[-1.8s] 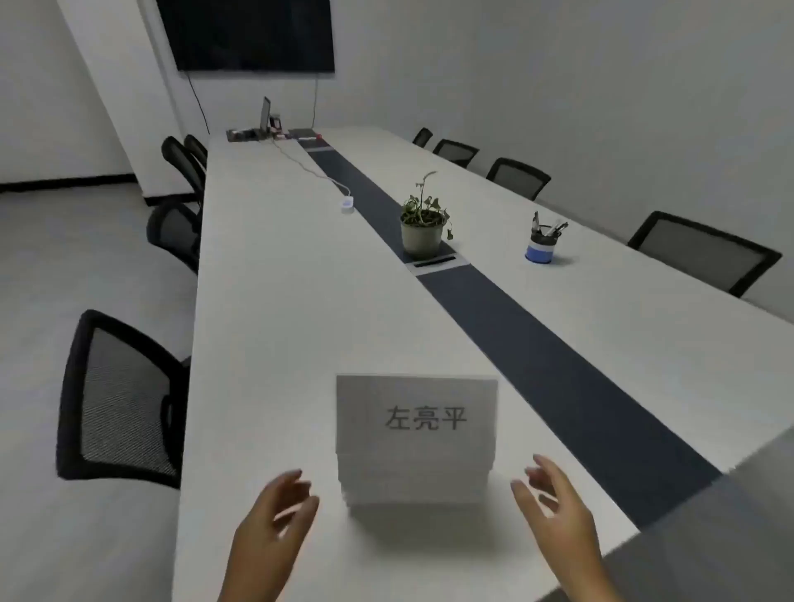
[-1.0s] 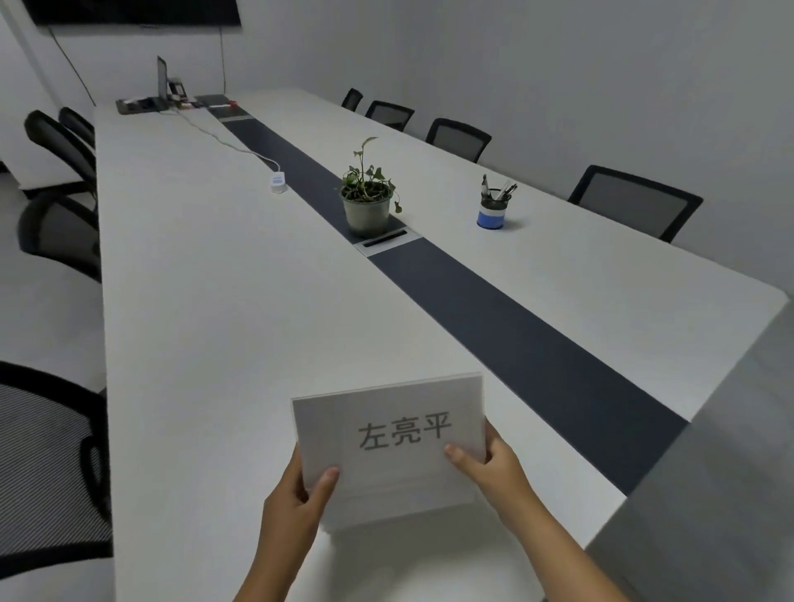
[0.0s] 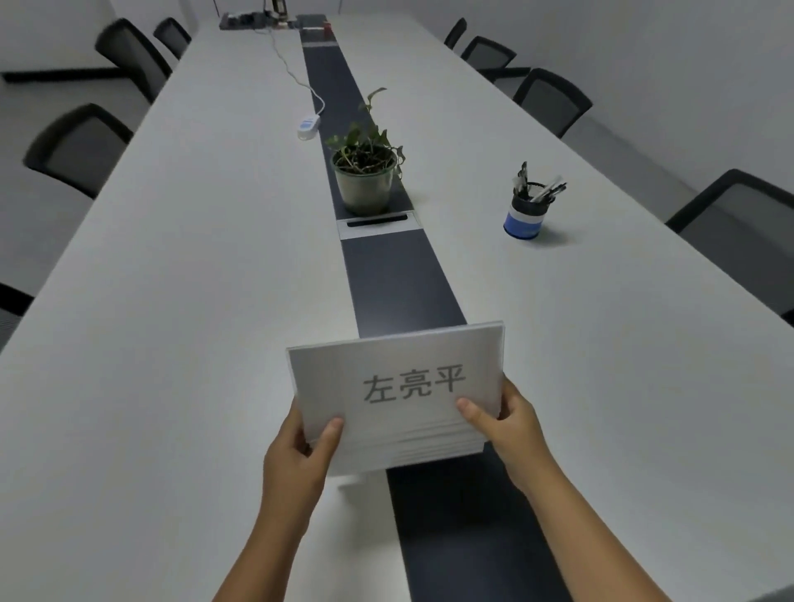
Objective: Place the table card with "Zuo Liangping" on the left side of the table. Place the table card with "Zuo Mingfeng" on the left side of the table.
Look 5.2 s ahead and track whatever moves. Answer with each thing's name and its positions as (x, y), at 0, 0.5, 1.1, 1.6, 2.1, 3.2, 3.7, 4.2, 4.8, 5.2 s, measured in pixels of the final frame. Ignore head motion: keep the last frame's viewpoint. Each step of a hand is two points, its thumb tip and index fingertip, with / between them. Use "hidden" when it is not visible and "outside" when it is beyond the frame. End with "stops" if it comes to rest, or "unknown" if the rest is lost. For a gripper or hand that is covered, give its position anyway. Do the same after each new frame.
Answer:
white name card 左亮平 (Zuo Liangping): (399, 385) (524, 316) (559, 304) (581, 277) (466, 459) (465, 448) (462, 446) (457, 430) stops
stack of white name cards with 余世芬 (Yu Shifen): (403, 443) (520, 370) (548, 360) (544, 363) (544, 363) (544, 363) (544, 363) (544, 363) (533, 366) (536, 364)
left hand: (340, 416)/(322, 380) (478, 341)/(453, 311) (512, 309)/(479, 277) (524, 292)/(477, 246) (401, 474)/(373, 441) (397, 443)/(376, 415) (398, 446)/(381, 425) (404, 443)/(366, 408) (509, 322)/(465, 306) (515, 327)/(471, 308)
right hand: (455, 396)/(467, 361) (564, 329)/(567, 303) (592, 298)/(598, 274) (654, 259)/(643, 220) (511, 440)/(523, 385) (524, 429)/(522, 402) (520, 419)/(519, 391) (533, 423)/(546, 381) (582, 311)/(586, 284) (583, 310)/(580, 281)

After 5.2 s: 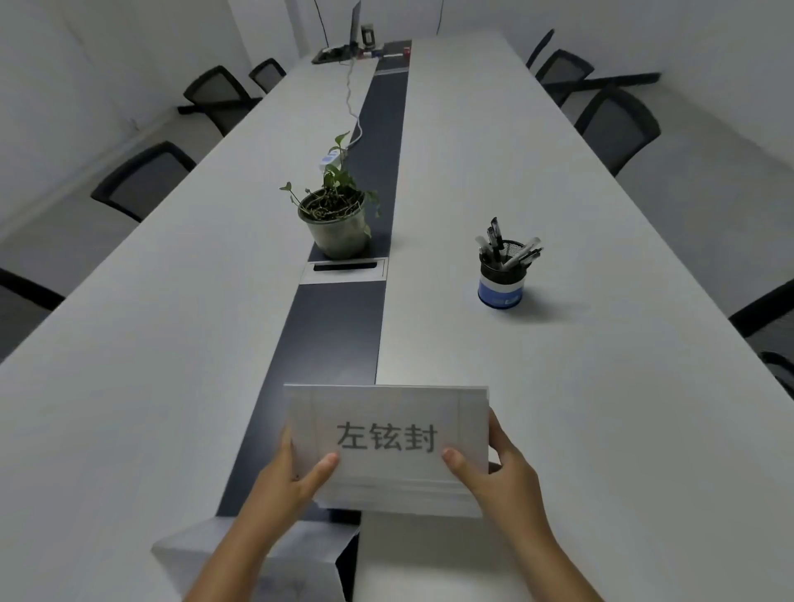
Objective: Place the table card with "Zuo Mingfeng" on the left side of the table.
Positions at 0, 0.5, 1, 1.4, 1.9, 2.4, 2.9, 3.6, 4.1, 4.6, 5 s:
white name card 左铉封 (Zuo Mingfeng): (387, 434) (510, 473) outside hidden outside outside outside outside (728, 118) (618, 130) (595, 128)
stack of white name cards with 余世芬 (Yu Shifen): (397, 494) (489, 522) outside outside outside outside outside (773, 216) (668, 222) (572, 230) (552, 227)
left hand: (340, 450)/(311, 409) (437, 481)/(406, 416) outside outside outside outside outside outside (730, 165)/(719, 181) (620, 174)/(602, 188) (589, 172)/(565, 185)
right hand: (434, 448)/(472, 398) (581, 517)/(612, 462) outside unknown

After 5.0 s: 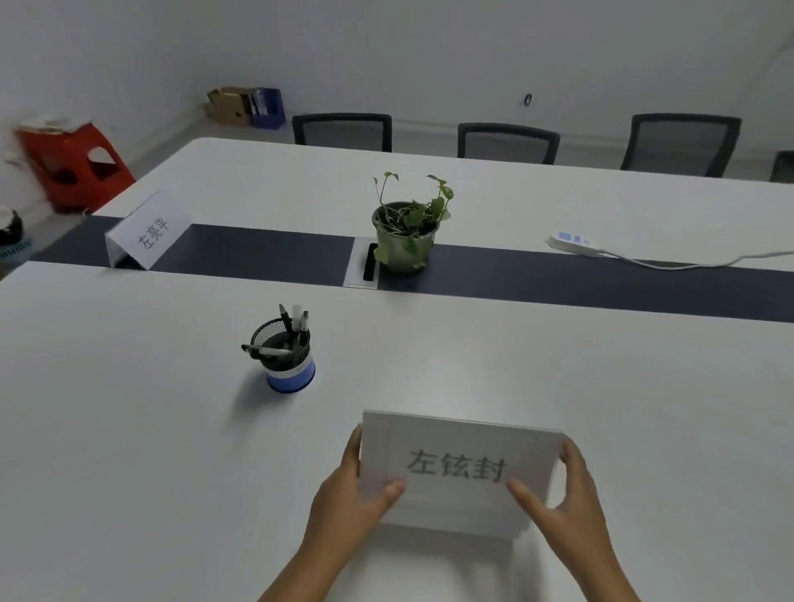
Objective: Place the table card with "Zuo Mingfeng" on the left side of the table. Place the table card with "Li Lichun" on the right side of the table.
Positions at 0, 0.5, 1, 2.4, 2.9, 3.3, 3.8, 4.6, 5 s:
white name card 左铉封 (Zuo Mingfeng): (459, 464) (429, 432) (193, 445) (182, 414) (187, 406) (180, 404) stops
white name card 李利春 (Li Lichun): hidden (450, 465) (450, 465) (450, 465) (450, 465) (450, 465) (450, 465) (396, 438) (438, 399)
stack of white name cards with 余世芬 (Yu Shifen): (449, 516) (392, 458) stops
left hand: (402, 475)/(360, 414) (357, 424)/(326, 374) (169, 453)/(102, 424) (145, 429)/(113, 406) (149, 414)/(110, 394) (150, 419)/(89, 399) (335, 497)/(318, 451) (336, 427)/(332, 389) (377, 364)/(369, 323)
right hand: (497, 479)/(536, 427) (502, 427)/(511, 372) (246, 436)/(274, 377) (236, 408)/(252, 381) (239, 405)/(254, 383) (237, 406)/(259, 374) (369, 449)/(363, 434) (441, 420)/(465, 385) (493, 390)/(527, 358)

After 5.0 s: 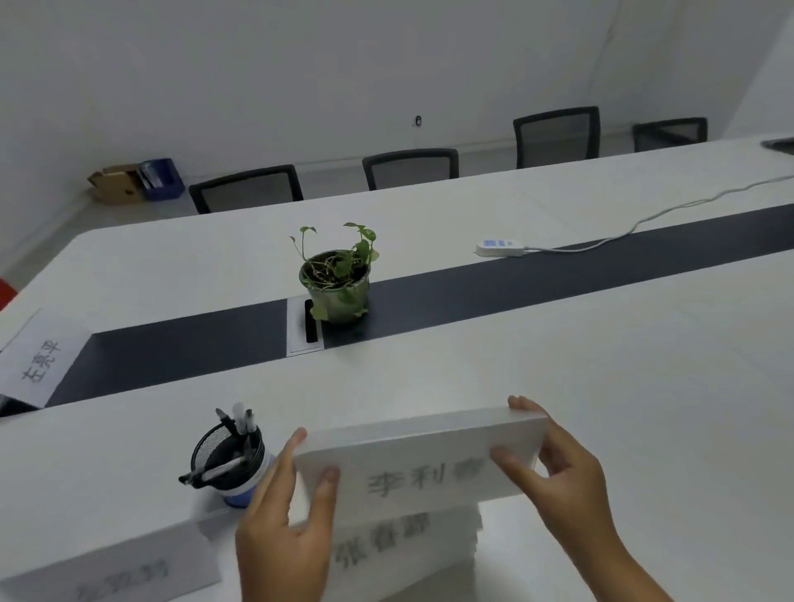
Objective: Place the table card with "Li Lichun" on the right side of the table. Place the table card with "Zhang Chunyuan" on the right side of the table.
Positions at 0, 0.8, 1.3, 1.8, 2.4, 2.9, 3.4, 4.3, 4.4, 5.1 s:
white name card 李利春 (Li Lichun): (422, 469) (597, 439) (611, 412) (603, 398) (594, 384) (600, 392) (609, 395) stops
white name card 张春源 (Zhang Chunyuan): (387, 541) hidden hidden hidden hidden hidden hidden (381, 532) (380, 531) outside
stack of white name cards with 余世芬 (Yu Shifen): (403, 575) (403, 575) (403, 575) (403, 575) (403, 575) (403, 575) (403, 575) (388, 601) outside outside
left hand: (344, 482)/(322, 424) (544, 416)/(521, 386) (558, 400)/(560, 388) (557, 390)/(560, 380) (553, 376)/(549, 369) (556, 380)/(553, 372) (564, 383)/(546, 364) (326, 557)/(305, 524) (328, 556)/(300, 523) outside
right hand: (477, 453)/(500, 403) (658, 441)/(665, 418) (668, 388)/(661, 376) (652, 377)/(657, 353) (646, 362)/(646, 343) (655, 369)/(657, 349) (664, 371)/(674, 352) (437, 507)/(436, 479) (435, 512)/(437, 477) outside

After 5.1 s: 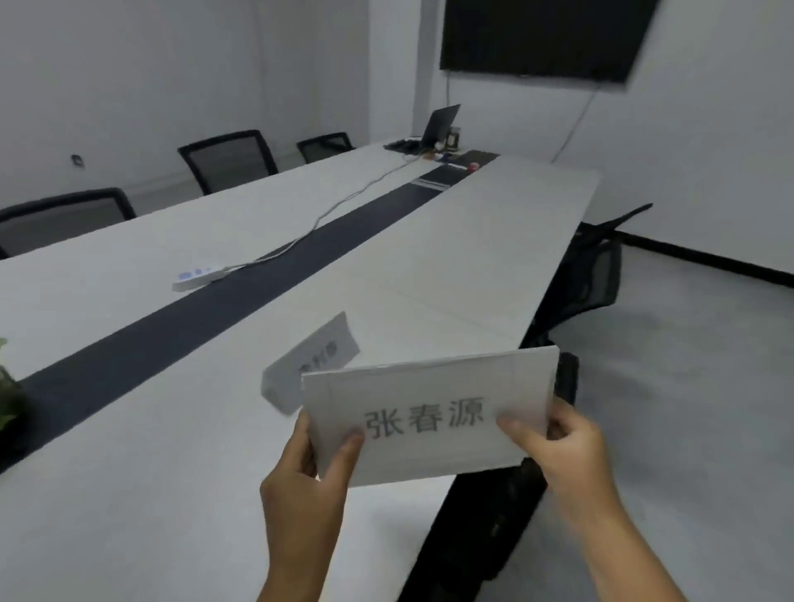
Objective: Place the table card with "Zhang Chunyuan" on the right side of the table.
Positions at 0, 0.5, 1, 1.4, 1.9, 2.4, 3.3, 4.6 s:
white name card 张春源 (Zhang Chunyuan): (428, 413) outside outside (735, 262) (618, 230) (488, 258) (467, 238) (475, 233)
stack of white name cards with 余世芬 (Yu Shifen): (432, 467) outside (772, 405) (718, 303) (610, 269) (484, 298) (443, 299) (443, 299)
left hand: (371, 437)/(348, 393) outside/(793, 444) (741, 355)/(737, 335) (702, 267)/(692, 250) (612, 243)/(607, 228) (485, 275)/(466, 267) (453, 243)/(433, 245) (464, 238)/(452, 235)
right hand: (504, 417)/(522, 399) outside outside (763, 277)/(771, 267) (625, 232)/(626, 221) (496, 254)/(492, 242) (472, 223)/(461, 216) (481, 222)/(474, 217)

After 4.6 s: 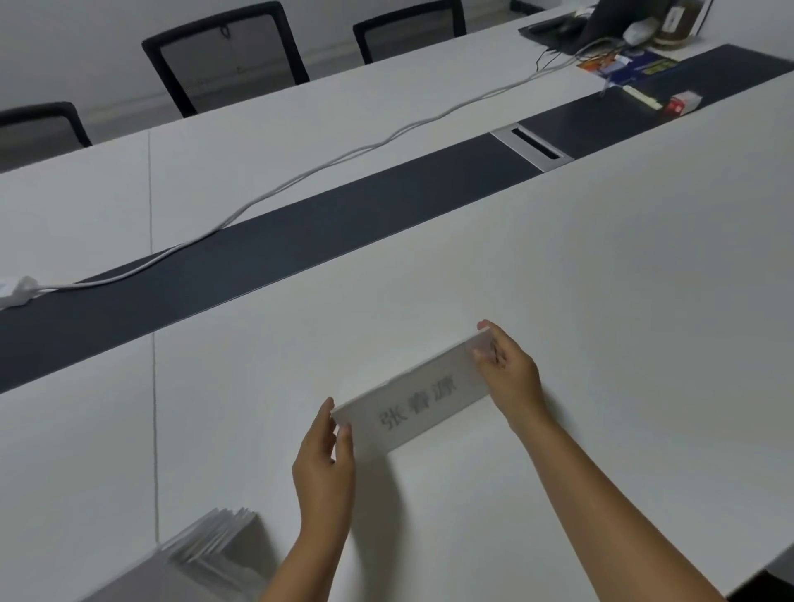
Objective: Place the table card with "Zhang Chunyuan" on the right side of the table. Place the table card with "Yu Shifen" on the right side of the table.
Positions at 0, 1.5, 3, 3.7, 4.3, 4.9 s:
white name card 张春源 (Zhang Chunyuan): (416, 396) (415, 372) (320, 569) hidden hidden hidden
stack of white name cards with 余世芬 (Yu Shifen): (180, 567) (180, 567) outside hidden outside outside
left hand: (345, 421)/(332, 391) (346, 387)/(328, 364) outside unknown
right hand: (475, 350)/(475, 321) (476, 334)/(484, 306) outside unknown

